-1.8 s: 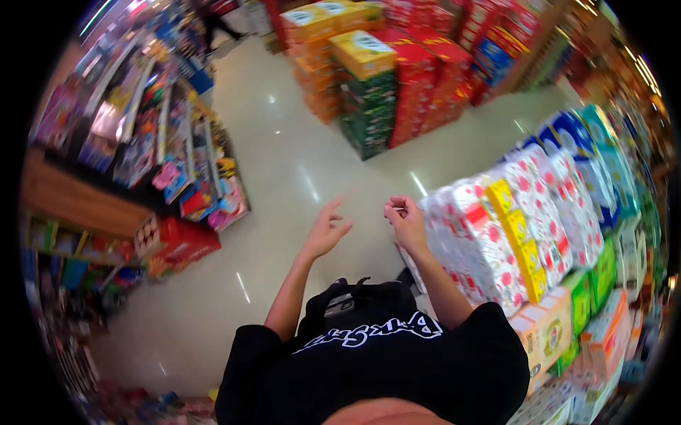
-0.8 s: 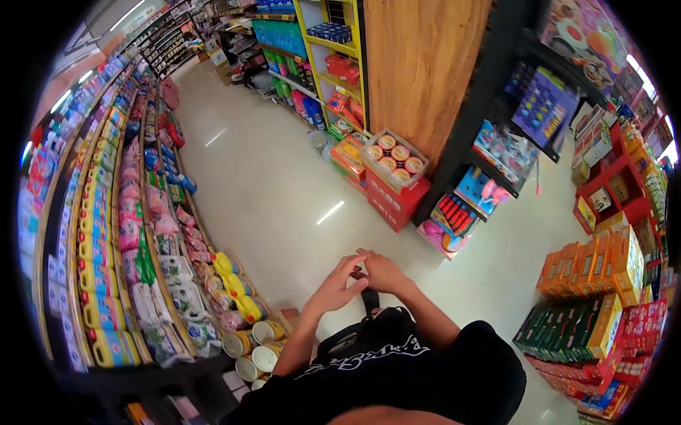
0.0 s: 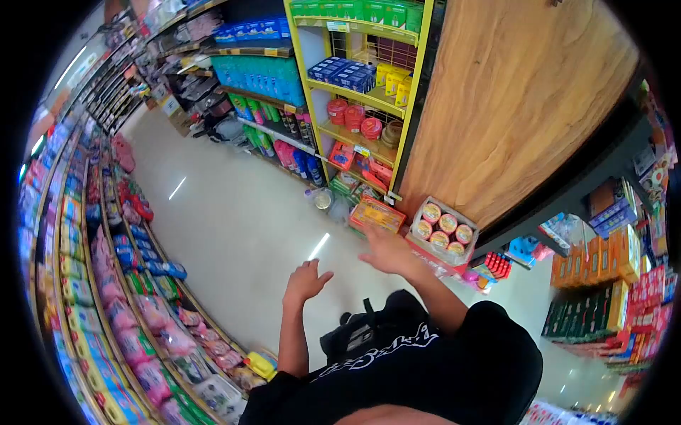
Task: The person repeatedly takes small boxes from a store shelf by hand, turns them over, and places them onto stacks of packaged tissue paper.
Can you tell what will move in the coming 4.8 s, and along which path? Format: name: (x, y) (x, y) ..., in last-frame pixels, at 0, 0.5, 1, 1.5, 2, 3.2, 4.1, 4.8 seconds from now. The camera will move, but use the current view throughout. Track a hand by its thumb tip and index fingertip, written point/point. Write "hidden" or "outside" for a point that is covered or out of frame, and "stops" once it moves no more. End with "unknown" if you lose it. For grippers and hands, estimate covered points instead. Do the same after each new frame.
small yellow box: (403, 91) (403, 91) (403, 91) (391, 82) (418, 168) outside hidden hidden
left hand: (332, 275)/(316, 262) (365, 194)/(365, 186) (393, 91)/(400, 80) (378, 88)/(380, 75) (384, 133)/(410, 131) outside unknown
right hand: (363, 258)/(369, 229) (374, 141)/(395, 122) (383, 86)/(405, 84) (365, 83)/(384, 75) (400, 172)/(425, 180) outside unknown

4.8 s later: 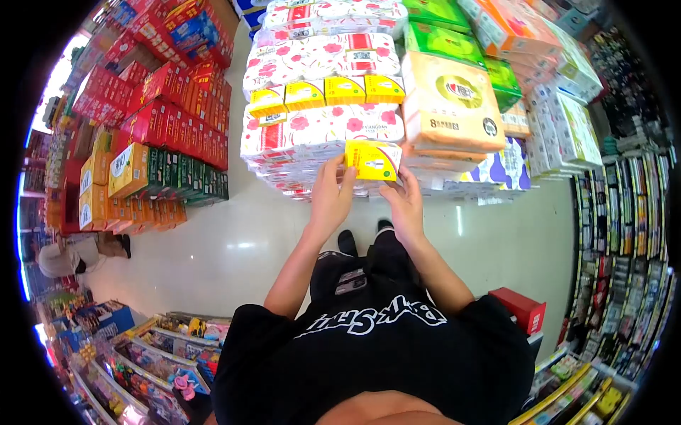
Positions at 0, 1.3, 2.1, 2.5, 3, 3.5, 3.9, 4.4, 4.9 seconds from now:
small yellow box: (372, 160) (385, 110) stops
left hand: (350, 170)/(343, 158) (321, 305)/(314, 298) outside outside outside outside outside outside outside
right hand: (382, 188)/(394, 165) (310, 290)/(295, 262) outside outside outside outside outside outside outside

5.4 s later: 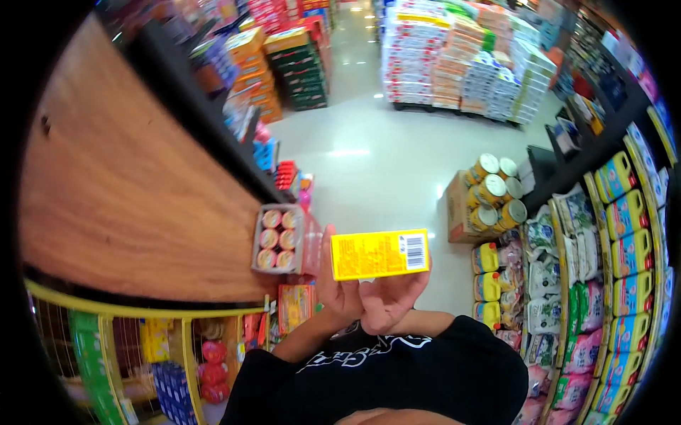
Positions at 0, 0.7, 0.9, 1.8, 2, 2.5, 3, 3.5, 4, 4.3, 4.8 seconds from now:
small yellow box: (380, 254) (468, 116) (475, 82) (468, 20) (456, 14) (433, 14) (430, 23) (429, 21) (429, 21) hidden hidden
left hand: (349, 276)/(327, 240) (457, 122)/(447, 110) (466, 86)/(460, 80) (462, 19)/(457, 17) (451, 13)/(448, 12) (428, 13)/(424, 13) (427, 22)/(422, 23) (424, 25)/(417, 27) (425, 58)/(419, 63) (437, 81)/(433, 86) (419, 119)/(414, 128)
right hand: (365, 289)/(420, 245) (470, 122)/(494, 114) (474, 87)/(499, 81) (466, 23)/(479, 19) (457, 20)/(466, 15) (435, 16)/(440, 13) (434, 23)/(434, 20) (432, 25)/(426, 21) (437, 52)/(423, 52) (447, 71)/(436, 75) (427, 107)/(413, 116)

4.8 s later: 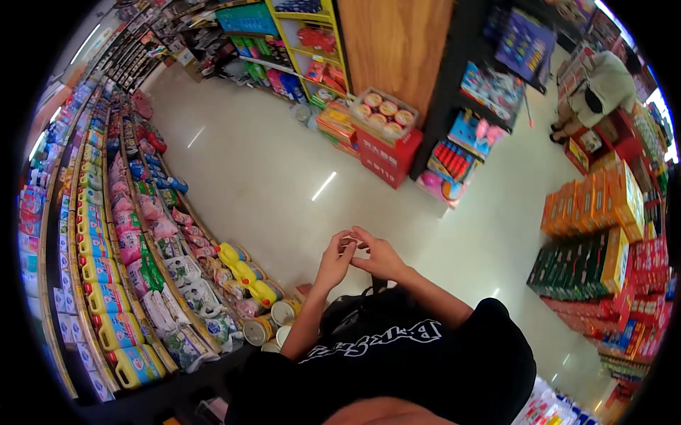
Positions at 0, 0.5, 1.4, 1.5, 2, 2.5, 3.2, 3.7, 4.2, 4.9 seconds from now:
left hand: (353, 246)/(349, 234) (268, 175)/(271, 174) (281, 50)/(283, 52) (286, 39)/(289, 39) outside (318, 0)/outside outside (286, 46)/(292, 44) (275, 61)/(288, 62) (267, 60)/(280, 62)
right hand: (352, 260)/(353, 230) (262, 177)/(261, 167) (279, 46)/(277, 40) (285, 37)/(286, 32) (280, 30)/(291, 36) (272, 46)/(269, 56) (272, 51)/(269, 56) (271, 52)/(273, 60) (267, 48)/(279, 62) (262, 48)/(274, 62)

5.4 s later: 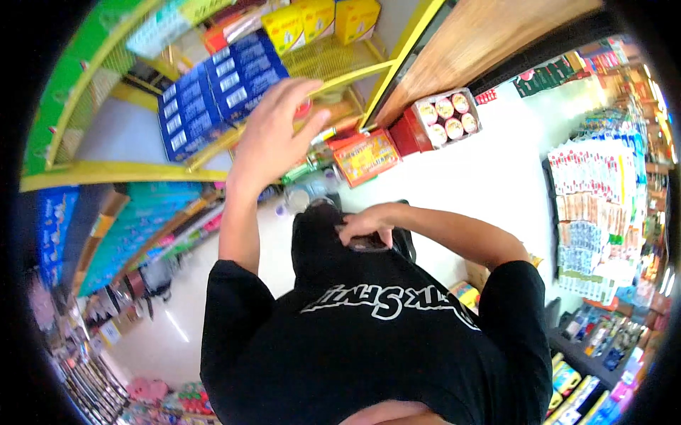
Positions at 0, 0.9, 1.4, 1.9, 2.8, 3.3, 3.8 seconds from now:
small yellow box: (283, 29) (291, 26) (335, 18) (514, 83) (599, 162) (615, 187) (628, 191)
left hand: (321, 114)/(313, 84) (281, 40)/(275, 9) (339, 31)/(328, 2) (443, 51)/(431, 25) (591, 158)/(589, 147) (612, 183)/(610, 177) (625, 188)/(625, 182)
right hand: (344, 245)/(349, 244) (446, 188)/(438, 191) (517, 181)/(502, 179) (529, 129)/(513, 132) (599, 170)/(594, 160) (612, 192)/(608, 189) (623, 193)/(621, 197)

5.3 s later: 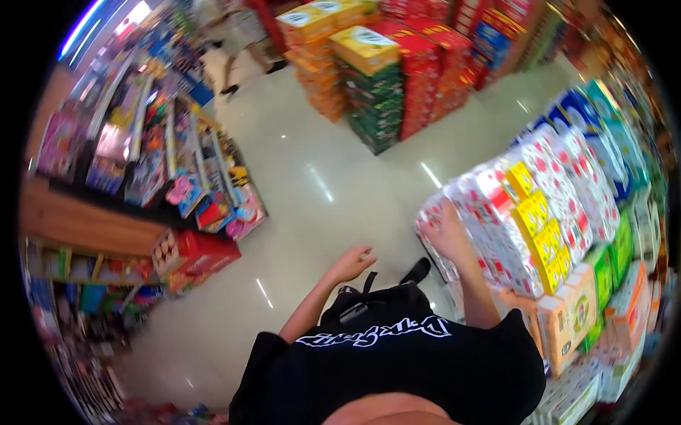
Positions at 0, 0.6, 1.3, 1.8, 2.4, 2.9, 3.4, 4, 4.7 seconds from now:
small yellow box: hidden hidden hidden (93, 243) (93, 243) (93, 244) (80, 268) (86, 326) (117, 372)
left hand: (375, 260)/(370, 248) (237, 346)/(241, 344) (160, 351)/(166, 349) (125, 336)/(129, 335) (92, 271)/(88, 266) (92, 247)/(89, 243) (76, 274)/(74, 269) (85, 332)/(79, 333) (119, 372)/(109, 365)
right hand: (422, 227)/(443, 199) (231, 341)/(219, 322) (150, 336)/(144, 324) (115, 327)/(109, 311) (89, 273)/(93, 264) (90, 255)/(96, 250) (83, 278)/(82, 272) (88, 333)/(88, 335) (112, 371)/(109, 380)

